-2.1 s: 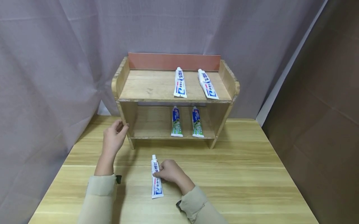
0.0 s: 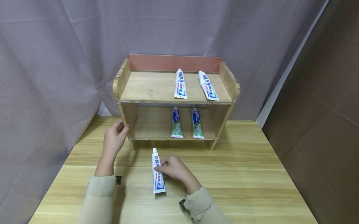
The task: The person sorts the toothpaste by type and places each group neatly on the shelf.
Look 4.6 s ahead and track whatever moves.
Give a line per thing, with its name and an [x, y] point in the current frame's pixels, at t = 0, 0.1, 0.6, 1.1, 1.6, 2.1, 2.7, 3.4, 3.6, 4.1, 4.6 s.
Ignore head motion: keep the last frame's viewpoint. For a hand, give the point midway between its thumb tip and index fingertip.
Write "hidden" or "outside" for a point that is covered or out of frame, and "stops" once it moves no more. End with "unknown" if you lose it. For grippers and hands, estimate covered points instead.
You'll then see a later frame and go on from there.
white and blue toothpaste tube: [158, 172] [158, 171] [158, 169] [158, 166] [158, 162] [158, 159] [159, 155] [159, 151] [158, 150] [157, 145] [155, 138]
right hand: [163, 169] [163, 169] [164, 166] [163, 163] [164, 159] [163, 156] [165, 152] [165, 149] [164, 147] [163, 142] [161, 136]

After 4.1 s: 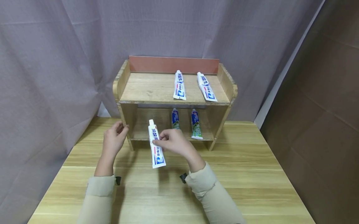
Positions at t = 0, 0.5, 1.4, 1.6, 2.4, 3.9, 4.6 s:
white and blue toothpaste tube: [156, 146] [154, 138] [153, 131] [152, 128] [148, 112] [147, 85] hidden
right hand: [162, 142] [160, 136] [159, 128] [158, 126] [155, 110] [154, 84] unknown

